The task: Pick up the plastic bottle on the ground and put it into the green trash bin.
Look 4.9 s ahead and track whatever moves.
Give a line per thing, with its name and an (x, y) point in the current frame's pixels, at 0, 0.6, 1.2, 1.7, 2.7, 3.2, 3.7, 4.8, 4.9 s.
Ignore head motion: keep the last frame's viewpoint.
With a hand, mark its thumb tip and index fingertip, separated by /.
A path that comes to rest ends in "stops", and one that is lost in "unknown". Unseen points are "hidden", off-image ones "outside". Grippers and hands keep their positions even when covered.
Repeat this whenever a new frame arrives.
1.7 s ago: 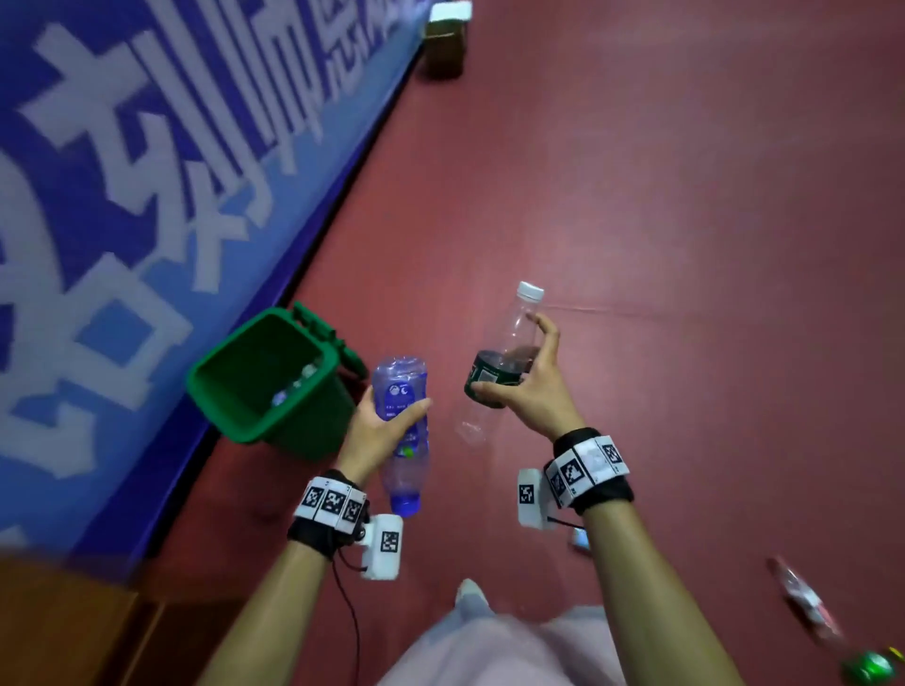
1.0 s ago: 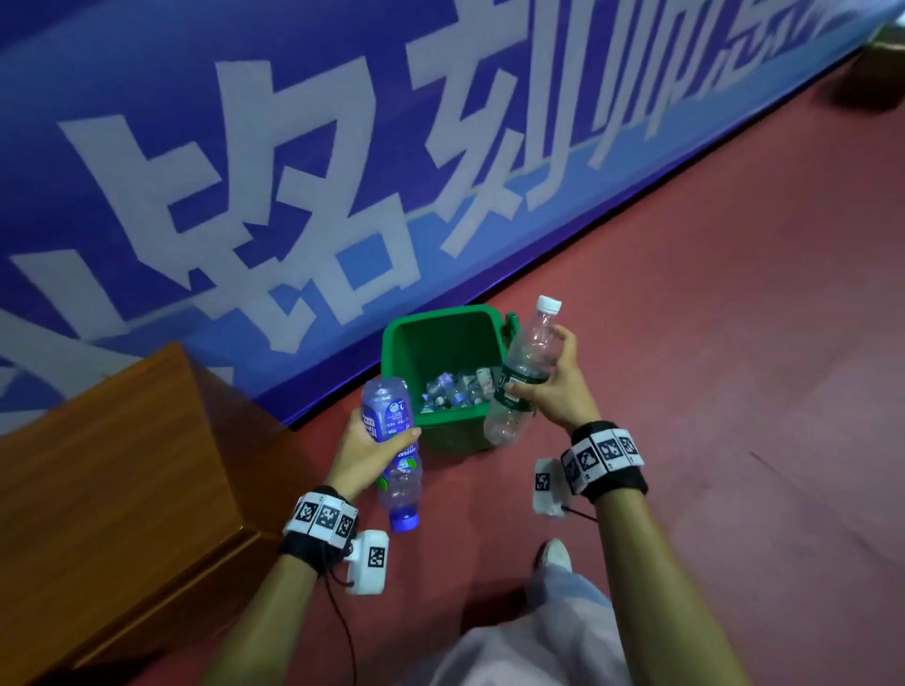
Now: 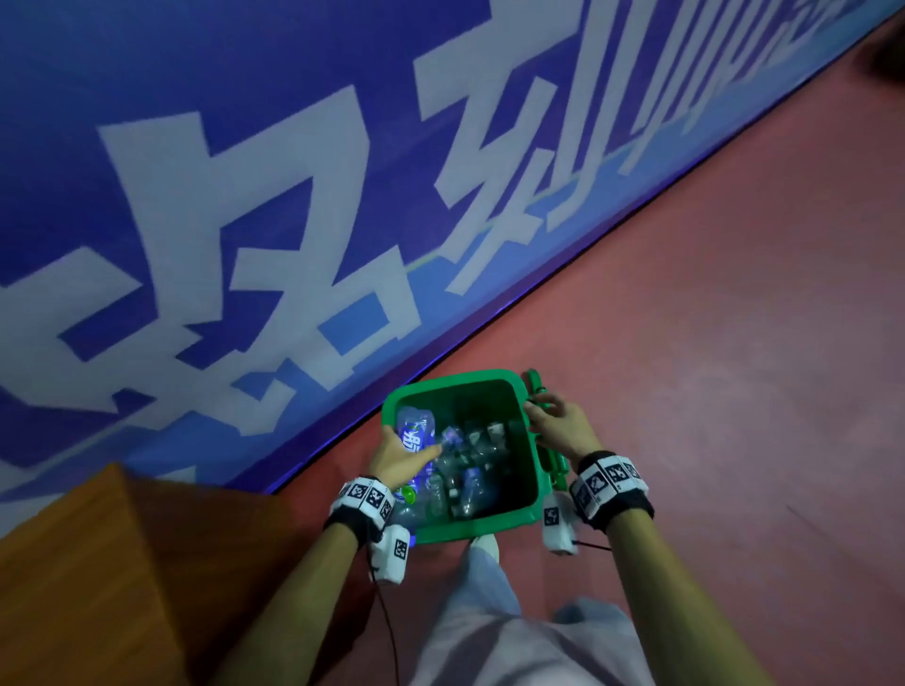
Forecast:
bluish bottle with dark blue label and cap: (414, 460) (448, 499) stops
left hand: (441, 452)/(406, 442) (530, 445)/(524, 440) outside outside outside outside outside unknown
right hand: (525, 406)/(529, 404) (702, 489)/(708, 478) outside unknown

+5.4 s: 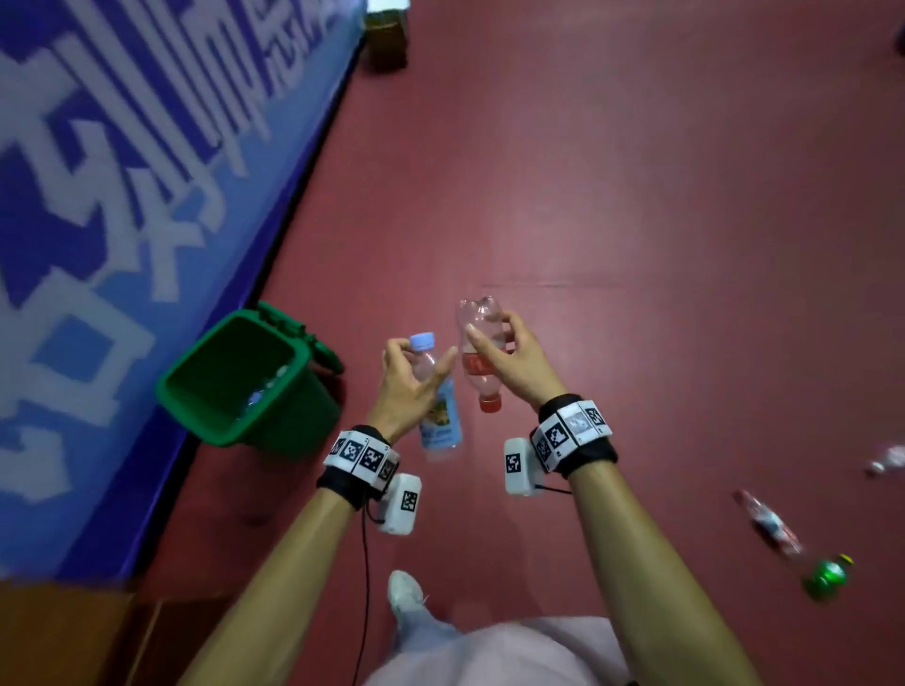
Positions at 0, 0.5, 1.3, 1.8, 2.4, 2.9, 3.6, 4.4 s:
small bottle with light blue label and cap: (436, 397) (143, 436) (142, 388) (189, 366) hidden hidden hidden hidden
small clear bottle with red label and cap: (482, 354) (180, 339) (198, 308) hidden hidden hidden hidden hidden
left hand: (457, 354)/(421, 349) (121, 403)/(101, 402) (121, 342)/(108, 359) (181, 332)/(161, 356) (264, 246)/(264, 235) (504, 256)/(513, 249) outside outside
right hand: (467, 328)/(481, 322) (160, 313)/(195, 323) (189, 295)/(216, 296) (210, 249)/(216, 254) (324, 250)/(339, 257) (585, 300)/(611, 309) outside outside

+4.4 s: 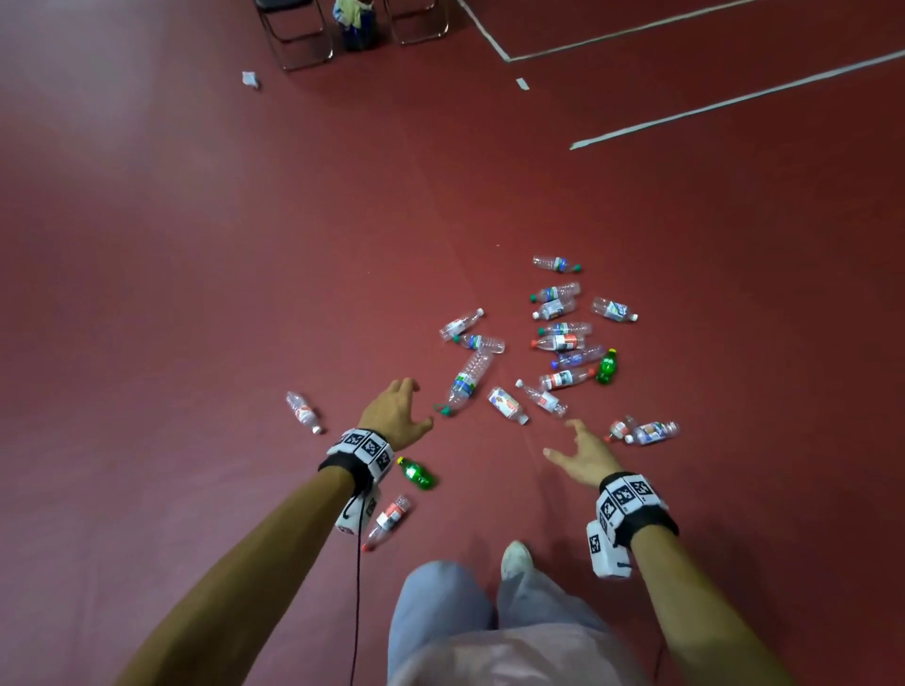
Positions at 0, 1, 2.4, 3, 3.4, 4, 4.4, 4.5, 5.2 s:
large clear bottle with green-blue label and green cap: (467, 380) (467, 380) (475, 280) (434, 182) (349, 364) outside hidden hidden hidden
clear bottle with red-white label and red cap: (567, 378) (567, 378) (571, 258) (513, 130) (396, 273) outside hidden hidden hidden
left hand: (433, 419)/(416, 390) (461, 380)/(444, 364) (479, 308)/(457, 291) (472, 216)/(427, 197) (427, 349)/(363, 388) unknown
right hand: (545, 453)/(567, 426) (569, 379)/(575, 363) (562, 267)/(577, 260) (501, 141)/(518, 129) (395, 298)/(379, 267) outside unknown

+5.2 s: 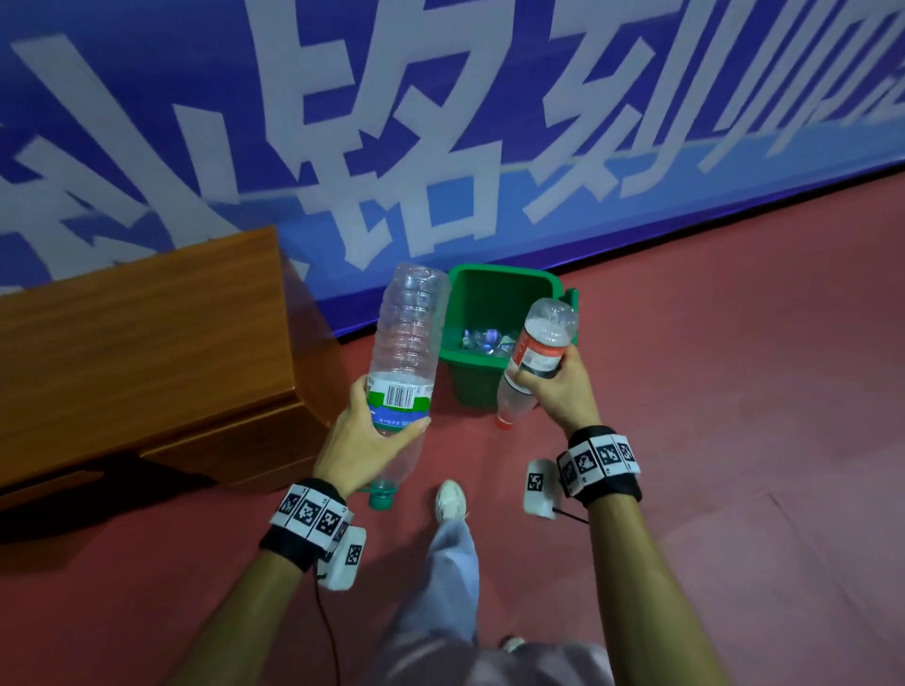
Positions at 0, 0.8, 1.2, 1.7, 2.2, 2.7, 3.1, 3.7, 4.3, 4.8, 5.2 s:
large clear bottle with green-blue label and green cap: (402, 382) (462, 277) (451, 274) (485, 266) (507, 265) (507, 265) hidden hidden hidden hidden hidden
clear bottle with red-white label and red cap: (534, 361) (549, 286) (525, 285) (533, 241) hidden hidden hidden hidden hidden hidden hidden
left hand: (428, 423)/(385, 379) (465, 297)/(438, 288) (462, 294)/(432, 284) (495, 280)/(462, 273) (502, 251)/(488, 245) (556, 153)/(561, 144) (651, 225)/(671, 212) outside outside unknown
right hand: (509, 372)/(538, 348) (538, 278)/(545, 287) (526, 279)/(536, 293) (542, 228)/(545, 234) (564, 217)/(565, 226) (589, 163)/(600, 168) (690, 258)/(711, 270) outside outside unknown

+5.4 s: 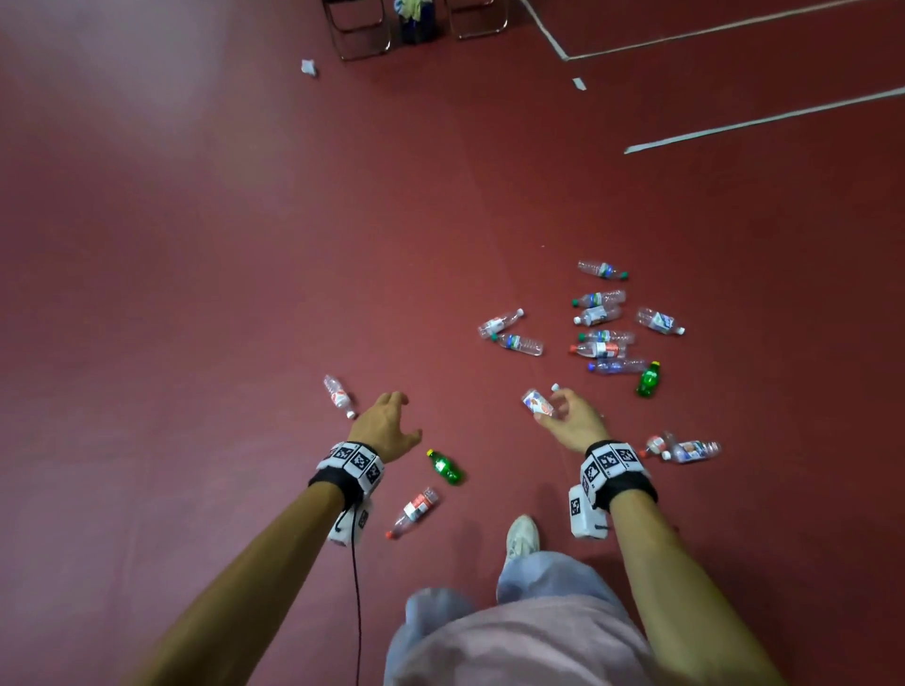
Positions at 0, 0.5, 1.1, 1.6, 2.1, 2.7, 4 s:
small green bottle with yellow cap: (445, 467) (445, 467) (446, 464) (438, 456) (420, 403) (310, 496) hidden
bottle with white illustrated label: (539, 405) (539, 405) (537, 405) (532, 399) (525, 362) (395, 411) hidden
left hand: (422, 432)/(404, 402) (429, 427)/(420, 410) (445, 453)/(425, 445) (440, 442)/(437, 447) (429, 397)/(416, 388) (314, 466)/(283, 464) unknown
right hand: (532, 418)/(546, 402) (561, 422)/(563, 407) (538, 419)/(539, 411) (528, 406)/(525, 406) (517, 367)/(507, 358) (383, 424)/(390, 376) unknown

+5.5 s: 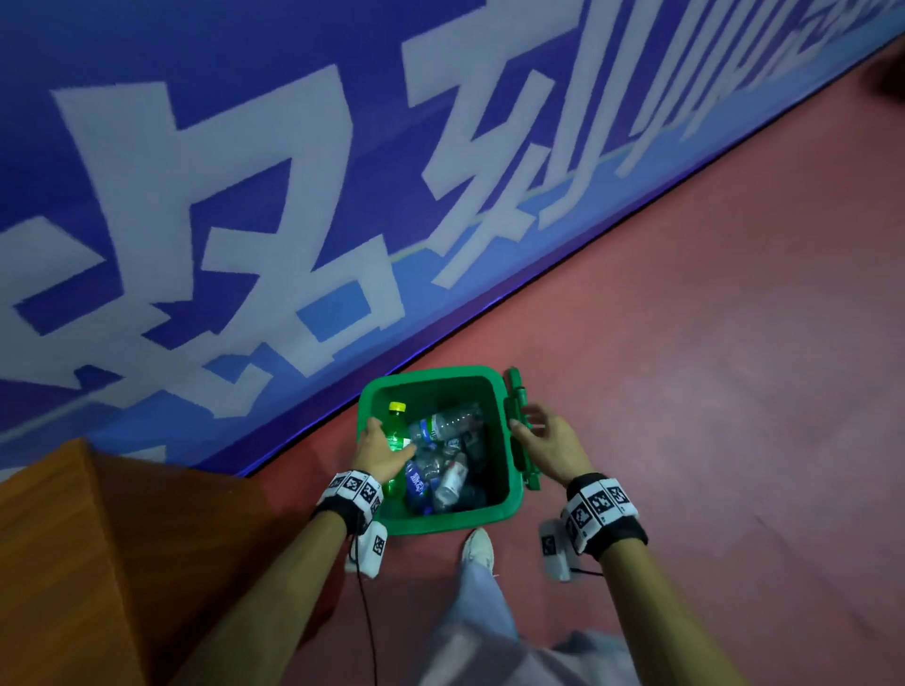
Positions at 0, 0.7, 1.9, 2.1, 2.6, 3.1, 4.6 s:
small green bottle with yellow cap: (396, 446) (562, 655) hidden hidden hidden hidden hidden
left hand: (413, 449)/(377, 428) (825, 644)/(840, 629) unknown
right hand: (511, 422)/(517, 414) outside unknown

